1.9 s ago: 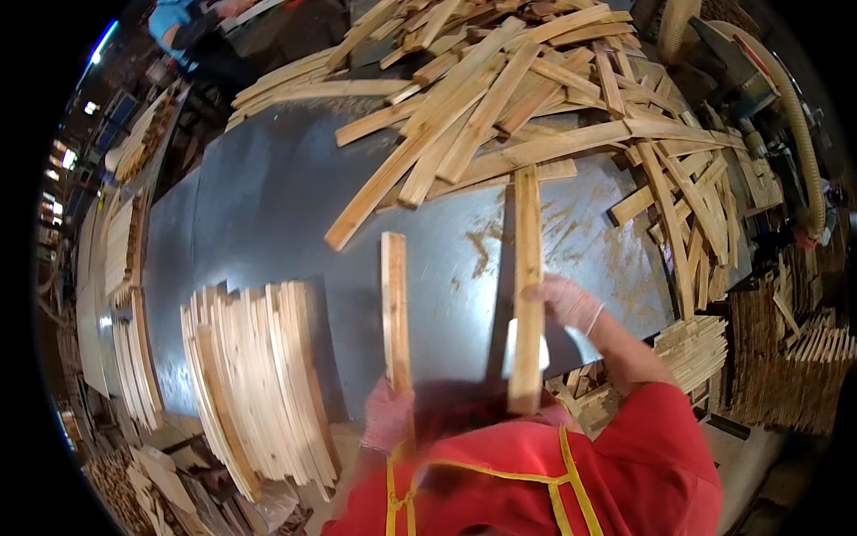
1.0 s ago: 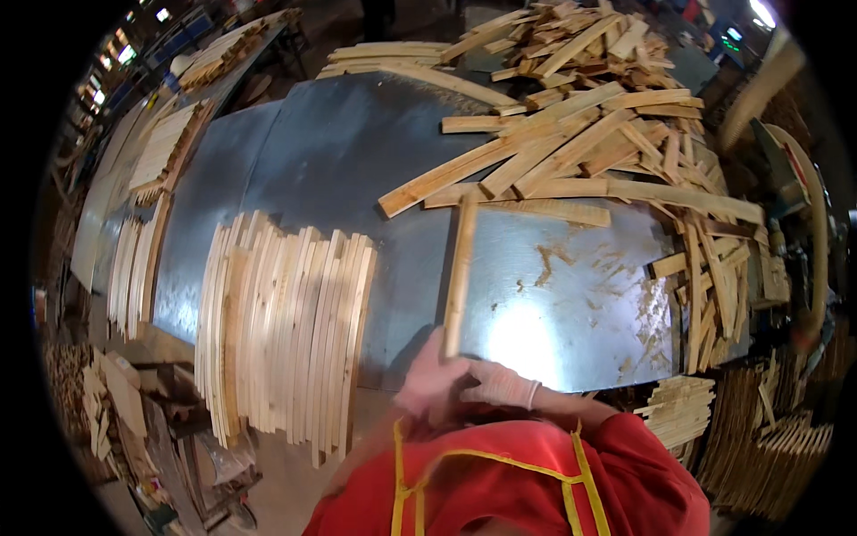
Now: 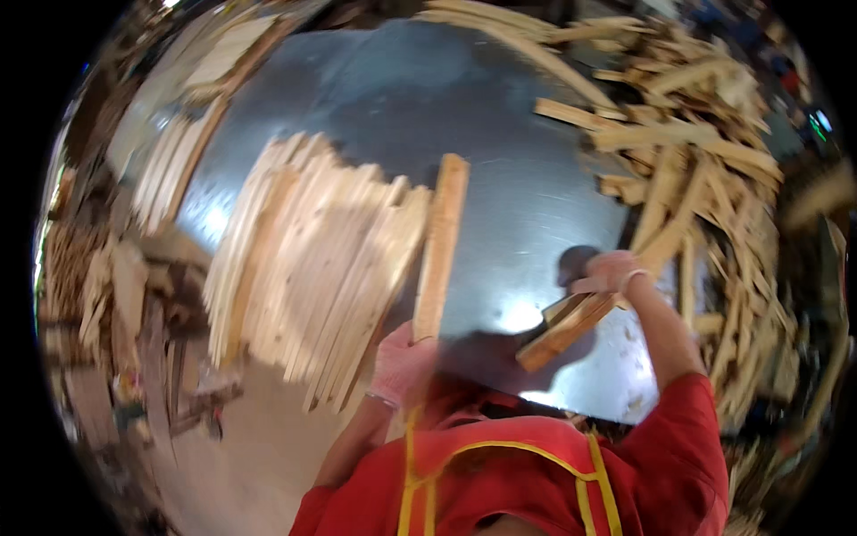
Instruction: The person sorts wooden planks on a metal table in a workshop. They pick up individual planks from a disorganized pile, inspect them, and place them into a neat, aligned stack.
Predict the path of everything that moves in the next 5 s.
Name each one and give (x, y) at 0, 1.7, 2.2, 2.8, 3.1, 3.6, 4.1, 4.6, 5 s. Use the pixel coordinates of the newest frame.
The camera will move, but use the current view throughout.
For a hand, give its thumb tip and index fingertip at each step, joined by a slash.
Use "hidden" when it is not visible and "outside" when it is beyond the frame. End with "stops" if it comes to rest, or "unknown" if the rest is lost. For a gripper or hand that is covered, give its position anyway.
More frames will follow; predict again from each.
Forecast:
golden wooden plank: (437, 261) (392, 305) (391, 309) hidden hidden hidden hidden hidden hidden
long orange-tinted plank: (623, 279) (593, 261) (438, 294) (399, 315) (399, 315) hidden hidden hidden hidden
tan wooden plank: (657, 177) (657, 177) (657, 177) (583, 286) (507, 307) (418, 300) (407, 306) hidden hidden
brown wooden plank: hidden (621, 289) (621, 289) (621, 289) (611, 298) (431, 303) (418, 320) stops
rough-grained wooden plank: hidden hidden hidden (621, 288) (621, 288) (621, 288) (600, 295) (562, 305) (503, 294)
yellowish wooden plank: hidden (680, 326) (680, 326) (680, 326) (680, 326) (680, 326) (680, 326) (654, 335) (515, 322)
left hand: (433, 340)/(433, 329) (386, 343)/(378, 312) (426, 358)/(419, 333) (499, 367)/(501, 343) (488, 356)/(494, 345) (401, 378)/(391, 364) (445, 380)/(442, 343) (501, 361)/(501, 333) (468, 371)/(467, 356)
right hand: (572, 289)/(597, 285) (575, 305)/(591, 289) (533, 309)/(545, 289) (586, 347)/(567, 335) (596, 298)/(621, 276) (415, 348)/(425, 322) (570, 330)/(568, 311) (646, 322)/(659, 313) (518, 310)/(512, 309)

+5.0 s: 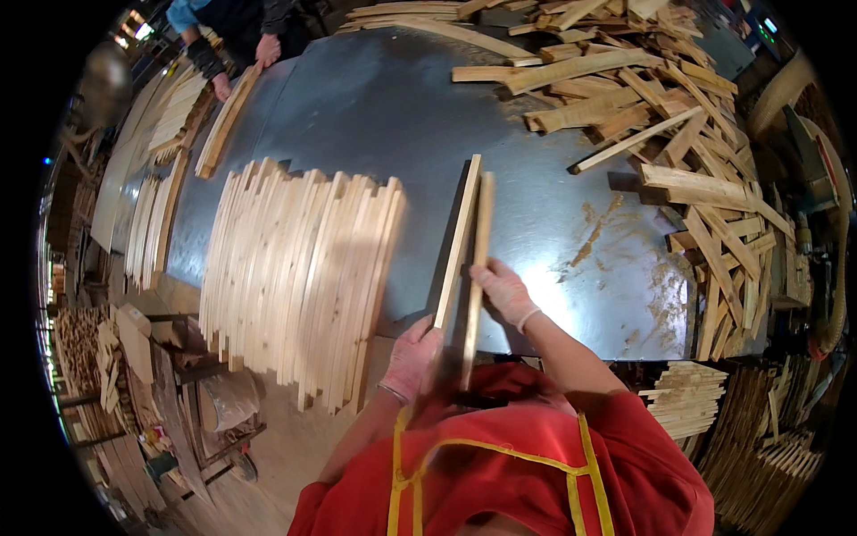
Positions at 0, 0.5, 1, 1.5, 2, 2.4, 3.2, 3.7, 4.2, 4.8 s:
rough-grained wooden plank: (455, 251) (383, 273) (383, 273) (383, 273) hidden hidden hidden hidden hidden hidden
yellowish wooden plank: (478, 277) (392, 283) (392, 283) (392, 283) (392, 283) (392, 283) hidden hidden hidden hidden
pale wooden plank: (703, 185) (703, 185) (703, 185) (703, 185) (560, 190) (473, 283) (402, 269) (402, 269) (402, 269) hidden
wide tan plank: hidden (731, 243) (731, 243) (720, 236) (643, 241) (561, 279) (415, 272) (415, 272) (415, 272) hidden
golden wooden plank: hidden hidden hidden (625, 154) (625, 154) (625, 154) (539, 214) (513, 242) (515, 266) (421, 278)
small bunch of planks: hidden hidden hidden hidden hidden hidden (699, 198) (703, 200) (562, 303) (471, 265)
left hand: (439, 333)/(439, 321) (397, 366)/(373, 332) (479, 336)/(475, 294) (513, 304)/(510, 264) (495, 239)/(475, 214) (433, 373)/(443, 362) (443, 346)/(425, 309) (467, 330)/(450, 290) (495, 344)/(479, 308) (442, 378)/(424, 338)
right hand: (478, 265)/(477, 268) (492, 237)/(490, 244) (590, 189)/(591, 191) (662, 215)/(658, 208) (636, 254)/(627, 251) (560, 302)/(553, 295) (519, 245)/(514, 231) (684, 195)/(676, 196) (490, 371)/(485, 361) (437, 337)/(459, 317)

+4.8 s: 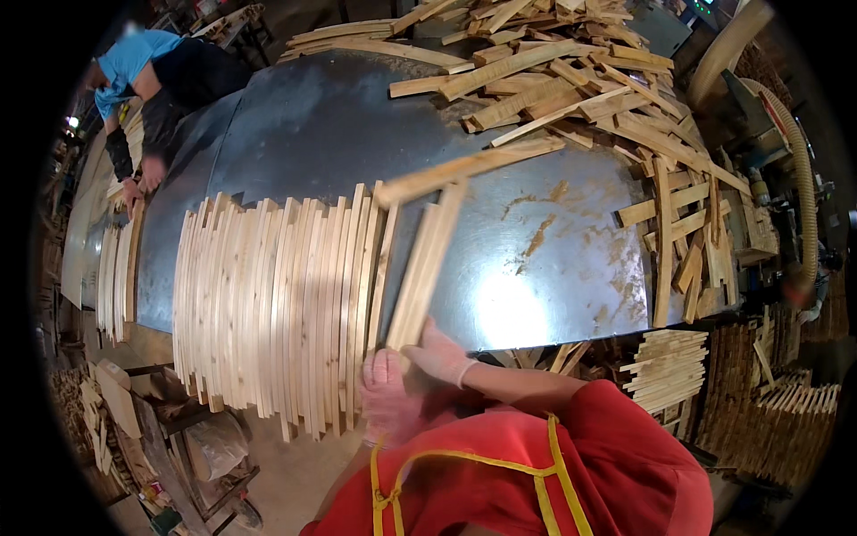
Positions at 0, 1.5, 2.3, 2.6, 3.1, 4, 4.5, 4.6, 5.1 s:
small bunch of planks: (424, 271) (409, 290) hidden hidden hidden hidden hidden hidden hidden
large bundle of aligned planks: hidden (367, 310) (413, 280) (398, 242) (435, 283) (383, 301) (354, 312) stops
orange-tinted wooden plank: hidden hidden hidden hidden hidden hidden (355, 323) (350, 327) (389, 316)
left hand: (418, 386)/(392, 350) (313, 423)/(320, 415) (392, 288)/(353, 288) (375, 262)/(332, 255) (355, 305)/(302, 271) (379, 401)/(392, 402) (373, 441)/(369, 419) (359, 442)/(357, 423) (365, 437)/(374, 430)
right hand: (405, 347)/(423, 324) (431, 295)/(434, 275) (427, 251)/(436, 234) (418, 218)/(432, 188) (437, 277)/(449, 233) (414, 329)/(409, 296) (342, 353)/(343, 353) (336, 370)/(334, 363) (433, 335)/(434, 338)

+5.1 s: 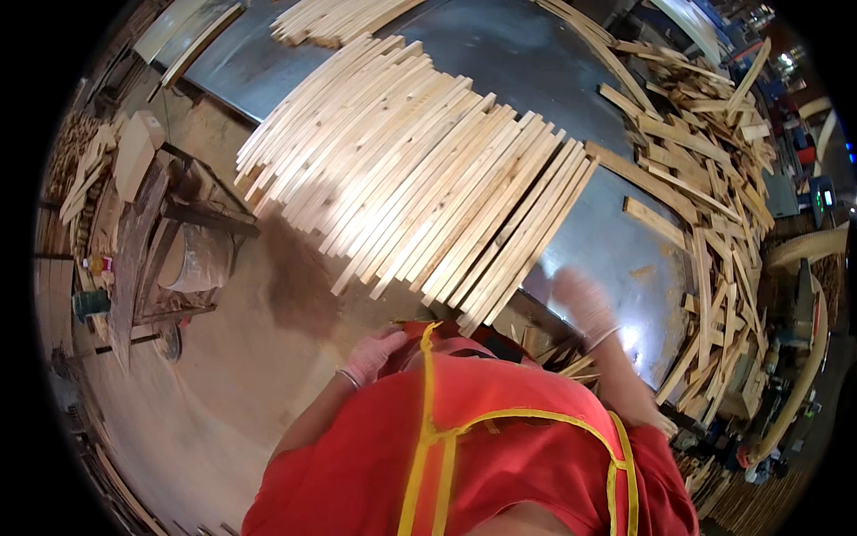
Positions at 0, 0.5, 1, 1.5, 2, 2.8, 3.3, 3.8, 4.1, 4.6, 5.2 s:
large bundle of aligned planks: (509, 228) (509, 228) (509, 228) (509, 228) (509, 228) (509, 228) (509, 228) (509, 228) (509, 228) (489, 178) (392, 109)
orange-tinted wooden plank: (533, 241) (559, 239) (556, 223) (570, 217) (552, 221) (547, 182) (532, 169) (600, 163) (760, 91) hidden hidden
light wooden plank: hidden (490, 218) (489, 200) (566, 215) (544, 226) hidden hidden hidden hidden hidden hidden
reddish wooden plank: hidden hidden hidden hidden hidden (499, 178) (437, 159) (409, 166) (312, 87) stops
left hand: (402, 335)/(410, 334) (414, 288)/(422, 296) (449, 263)/(444, 247) (341, 293)/(340, 289) (362, 272)/(372, 274) (459, 281)/(459, 258) (396, 288)/(388, 261) (387, 267)/(369, 221) (480, 290)/(471, 257) (493, 266)/(499, 243) (376, 207)/(378, 181)
right hand: (561, 279)/(556, 282) (525, 320)/(539, 309) (532, 291)/(525, 281) (537, 282)/(553, 267) (503, 270)/(515, 260) (464, 265)/(499, 251) (506, 293)/(548, 262) (556, 260)/(580, 247) (725, 164)/(723, 151) (512, 220)/(526, 217) (389, 144)/(401, 157)

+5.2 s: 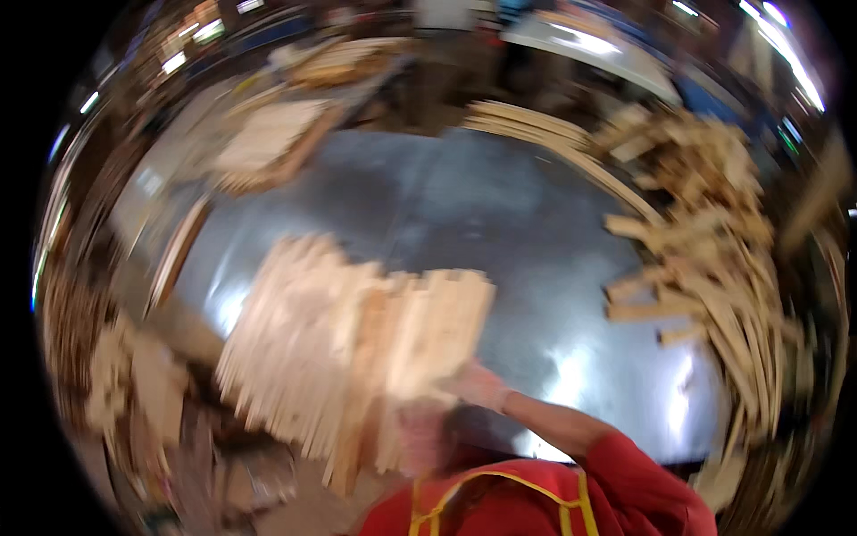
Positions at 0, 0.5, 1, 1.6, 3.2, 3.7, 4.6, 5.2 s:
large bundle of aligned planks: (431, 355) (406, 356) (406, 356) (406, 356) (406, 356) hidden hidden hidden
long brown plank: hidden (709, 291) (709, 291) (645, 387) (516, 416) (508, 391) hidden hidden
bunch of brown planks: hidden (707, 270) (711, 265) (689, 367) (524, 387) (427, 368) (405, 373) hidden
wide brown plank: hidden hidden hidden hidden (673, 412) (673, 412) (471, 382) (427, 391)
pair of wooden planks: hidden hidden hidden hidden hidden hidden (615, 390) (507, 370)
left hand: (440, 430)/(436, 410) (411, 412)/(402, 377) (478, 466)/(475, 444) (529, 399)/(544, 368) (509, 398)/(501, 384) (439, 395)/(408, 372) (433, 411)/(416, 392) (499, 416)/(480, 403)
right hand: (440, 387)/(451, 384) (573, 354)/(574, 344) (645, 253)/(652, 238) (636, 403)/(637, 389) (526, 369)/(527, 347) (439, 395)/(437, 380) (616, 388)/(645, 370) (595, 385)/(618, 368)

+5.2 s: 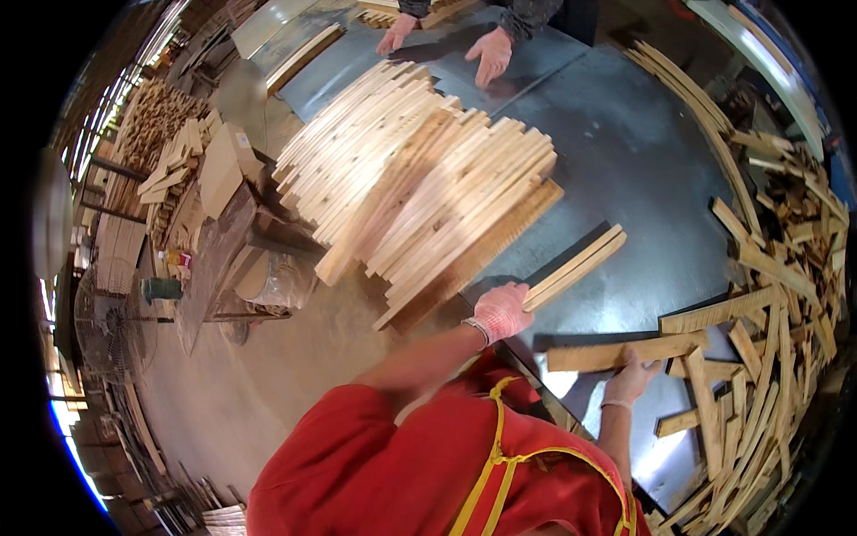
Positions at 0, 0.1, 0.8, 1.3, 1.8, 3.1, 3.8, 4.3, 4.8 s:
pair of wooden planks: (562, 277) (557, 270) (489, 232) hidden hidden hidden hidden hidden hidden
tan wooden plank: (627, 352) (593, 347) (491, 250) (504, 249) (504, 249) hidden hidden hidden hidden
long yellowish plank: hidden hidden (704, 252) (704, 252) (706, 262) (509, 251) hidden hidden hidden
long light plank: hidden hidden (760, 369) (760, 369) (756, 348) (514, 261) hidden hidden hidden
wide wooden plank: hidden hidden (730, 373) (730, 373) (730, 373) (730, 373) (674, 415) (672, 335) (621, 337)
light wooden plank: hidden hidden hidden hidden hidden (670, 490) (673, 495) (681, 450) (628, 353)
tan wooden plank: hidden hidden (708, 408) (708, 408) (708, 408) (708, 408) (642, 434) (614, 395) (621, 385)
left hand: (531, 317)/(521, 295) (527, 312)/(516, 291) (432, 277)/(430, 241) (545, 325)/(570, 291) (635, 265)/(641, 226) (491, 356)/(506, 317) (632, 380)/(655, 353) (571, 338)/(579, 303) (564, 360)/(553, 329)
right hand: (630, 348)/(656, 350) (590, 347)/(625, 344) (482, 280)/(502, 245) (703, 404)/(729, 394) (729, 400)/(750, 391) (557, 371)/(559, 348) (648, 481)/(643, 488) (649, 425)/(647, 421) (522, 375)/(534, 361)

